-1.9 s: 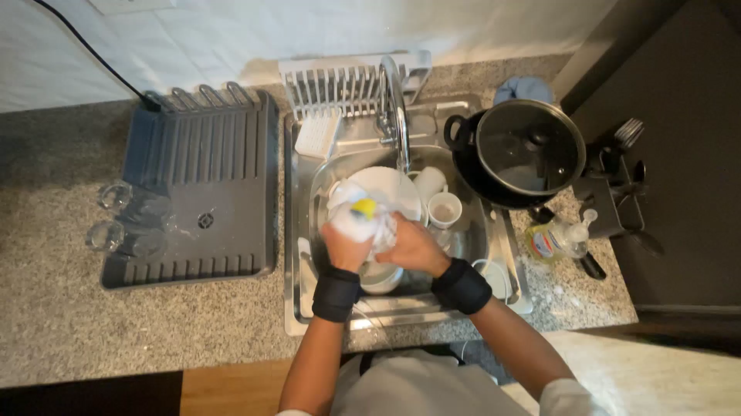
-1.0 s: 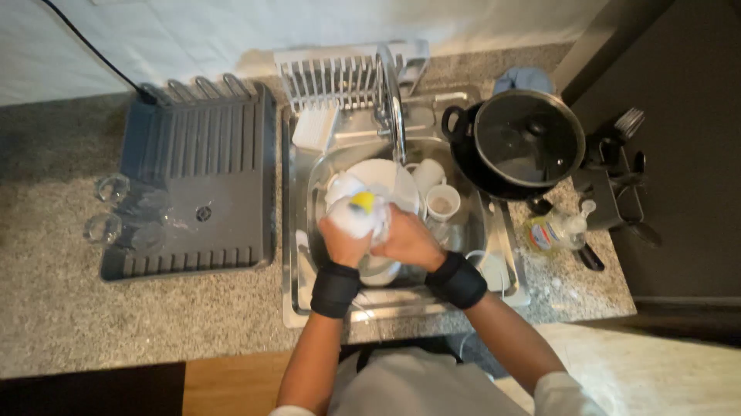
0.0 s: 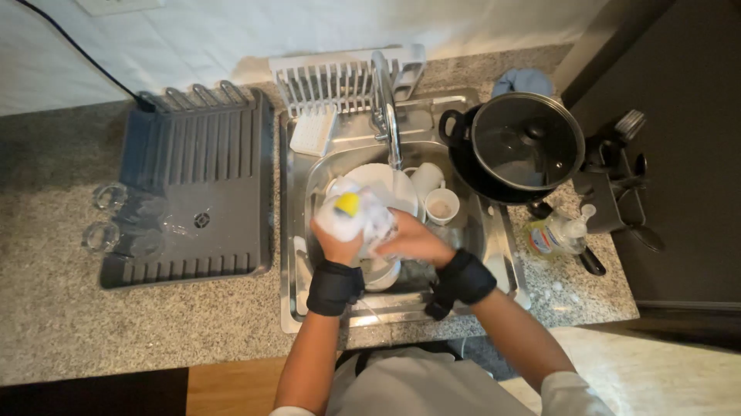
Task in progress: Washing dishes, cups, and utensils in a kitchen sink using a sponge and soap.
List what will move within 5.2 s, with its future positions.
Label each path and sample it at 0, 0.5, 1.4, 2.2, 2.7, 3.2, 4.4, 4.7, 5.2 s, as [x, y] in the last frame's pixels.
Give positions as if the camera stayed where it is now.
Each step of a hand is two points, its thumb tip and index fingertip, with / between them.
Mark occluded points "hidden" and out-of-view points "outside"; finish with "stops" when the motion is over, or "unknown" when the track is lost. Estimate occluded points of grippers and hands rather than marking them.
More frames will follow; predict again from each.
yellow soapy sponge: [347, 206] [348, 208] [349, 232] [405, 230] [362, 210] [370, 221] [414, 241] stops
clear drinking glass: [375, 226] [388, 243] [389, 234] [408, 203] [408, 225] [389, 239] [412, 245] [419, 239] [414, 227]
left hand: [363, 210]/[353, 200] [362, 211]/[357, 199] [334, 214]/[343, 217] [415, 237]/[385, 195] [378, 205]/[372, 205] [363, 201]/[359, 210] [418, 253]/[420, 237] [432, 249]/[432, 237] [432, 240]/[422, 229]
right hand: [374, 253]/[362, 219] [384, 240]/[366, 218] [409, 212]/[397, 214] [422, 213]/[404, 207] [394, 253]/[390, 211] [396, 275]/[390, 213] [415, 265]/[407, 219] [421, 264]/[416, 218] [426, 254]/[425, 219]

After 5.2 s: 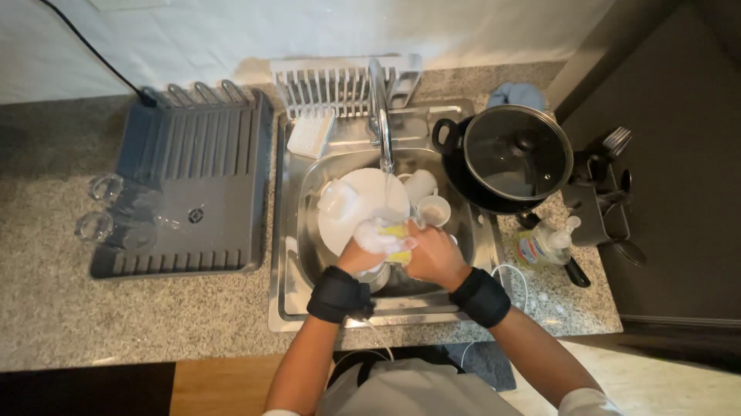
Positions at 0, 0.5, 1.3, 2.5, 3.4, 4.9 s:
yellow soapy sponge: [395, 242] [372, 246] [339, 232] [349, 221] [351, 222] [362, 240]
clear drinking glass: [396, 232] [380, 246] [366, 245] [378, 239] [381, 235] [384, 242]
left hand: [411, 245]/[403, 234] [388, 248]/[383, 240] [358, 227]/[350, 227] [371, 222]/[366, 220] [380, 223]/[371, 222] [381, 252]/[379, 237]
right hand: [406, 259]/[407, 224] [386, 270]/[389, 232] [369, 276]/[359, 233] [383, 271]/[372, 242] [379, 258]/[388, 213] [383, 268]/[384, 223]

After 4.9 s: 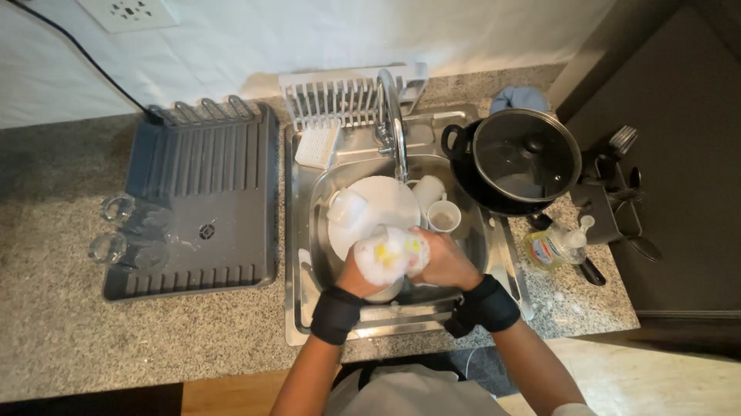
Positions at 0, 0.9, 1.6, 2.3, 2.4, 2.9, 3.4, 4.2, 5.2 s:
yellow soapy sponge: [389, 251] [398, 251] [388, 249] [389, 245] [391, 247] [382, 245] [382, 255] [366, 241] [376, 244]
clear drinking glass: [409, 252] [406, 243] [402, 242] [406, 253] [406, 255] [401, 251] [396, 253] [393, 250] [397, 241]
left hand: [410, 262]/[406, 247] [402, 245]/[399, 241] [399, 240]/[396, 238] [403, 247]/[404, 247] [404, 251]/[405, 250] [397, 237]/[398, 237] [389, 241]/[394, 239] [389, 242]/[392, 240] [384, 232]/[388, 231]
right hand: [409, 278]/[407, 232] [412, 254]/[404, 227] [402, 258]/[400, 225] [410, 283]/[397, 242] [420, 281]/[396, 255] [403, 279]/[391, 239] [393, 277]/[392, 239] [403, 278]/[384, 248] [391, 266]/[391, 220]

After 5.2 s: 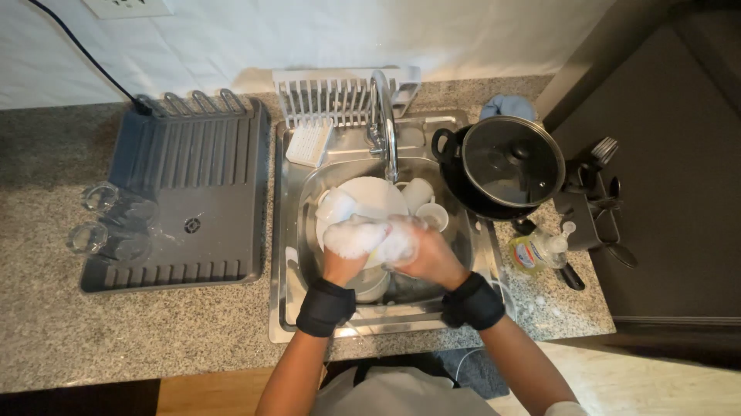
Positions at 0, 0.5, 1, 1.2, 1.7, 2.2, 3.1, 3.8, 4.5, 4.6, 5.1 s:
yellow soapy sponge: [373, 243] [373, 245] [366, 234] [389, 224] [417, 229] [418, 228] [411, 228] [403, 232] [404, 226] [399, 229] [373, 223]
clear drinking glass: [394, 240] [392, 243] [386, 228] [411, 218] [436, 213] [433, 210] [425, 214] [422, 220] [428, 215] [432, 216] [419, 231]
left hand: [380, 231]/[385, 229] [382, 238]/[391, 236] [382, 241]/[389, 236] [391, 240]/[398, 235] [416, 251]/[418, 249] [430, 239]/[436, 223] [425, 242]/[426, 228] [426, 244]/[422, 228] [409, 242]/[406, 219] [402, 240]/[406, 221] [386, 224]/[387, 215]
right hand: [387, 265]/[389, 219] [387, 273]/[387, 222] [383, 253]/[385, 206] [419, 214]/[410, 206] [439, 202]/[432, 195] [437, 204]/[420, 201] [431, 209]/[416, 206] [423, 210]/[408, 208] [428, 220]/[427, 204] [430, 223]/[429, 205] [400, 254]/[398, 221]

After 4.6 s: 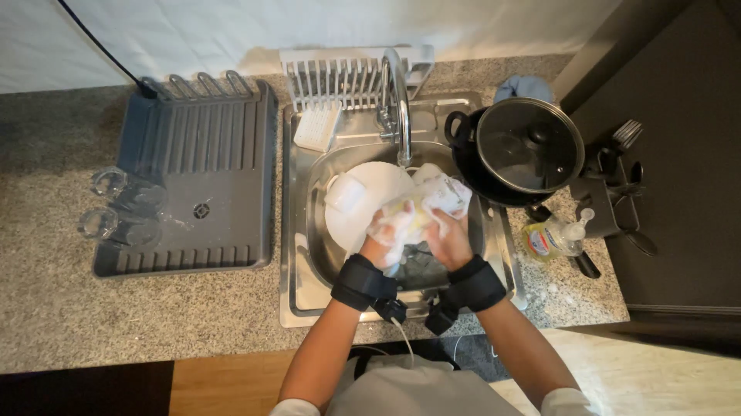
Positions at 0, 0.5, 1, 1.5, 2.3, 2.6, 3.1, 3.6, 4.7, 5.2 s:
yellow soapy sponge: [403, 216] [376, 211] [373, 198] [387, 215] [391, 216] [391, 201] [387, 200] [389, 202] [385, 202] [376, 207]
clear drinking glass: [437, 203] [423, 219] [402, 219] [405, 225] [419, 219] [413, 227] [395, 221] [394, 223] [391, 221] [388, 226]
left hand: [406, 228]/[410, 209] [390, 211]/[390, 203] [374, 203]/[372, 185] [407, 218]/[403, 201] [375, 220]/[386, 197] [386, 210]/[369, 188] [401, 209]/[378, 189] [402, 210]/[375, 198] [400, 219]/[372, 194] [392, 219]/[369, 199]
right hand: [434, 210]/[434, 191] [404, 242]/[401, 209] [424, 205]/[398, 207] [417, 213]/[404, 208] [432, 197]/[408, 197] [427, 207]/[409, 200] [383, 250]/[387, 204] [384, 252]/[381, 216] [384, 249]/[384, 216] [392, 251]/[382, 229]

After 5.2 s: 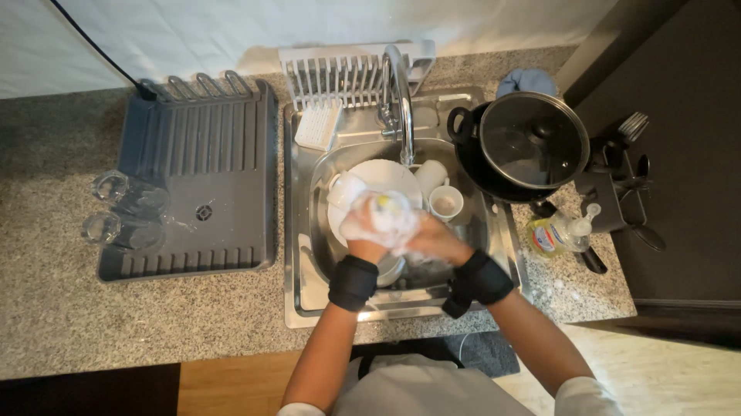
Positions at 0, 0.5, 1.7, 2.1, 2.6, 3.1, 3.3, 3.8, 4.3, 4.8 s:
yellow soapy sponge: [384, 206] [389, 209] [399, 218] [404, 216] [405, 227] [409, 239] [411, 228] [406, 221] [403, 225] [399, 234]
clear drinking glass: [396, 225] [398, 224] [409, 229] [412, 227] [414, 233] [409, 239] [411, 233] stops
left hand: [401, 218]/[378, 197] [387, 209]/[370, 199] [397, 215]/[390, 194] [401, 223]/[398, 217] [399, 227]/[400, 215] [423, 244]/[418, 229] [431, 241]/[418, 228] [408, 238]/[412, 224] [401, 222]/[397, 219] [391, 225]/[400, 218]
right hand: [400, 251]/[390, 228] [406, 243]/[393, 221] [407, 256]/[413, 209] [406, 241]/[407, 201] [412, 260]/[414, 205] [409, 264]/[408, 214] [407, 247]/[405, 211] [408, 257]/[397, 225] [407, 248]/[404, 225] [400, 249]/[399, 218]

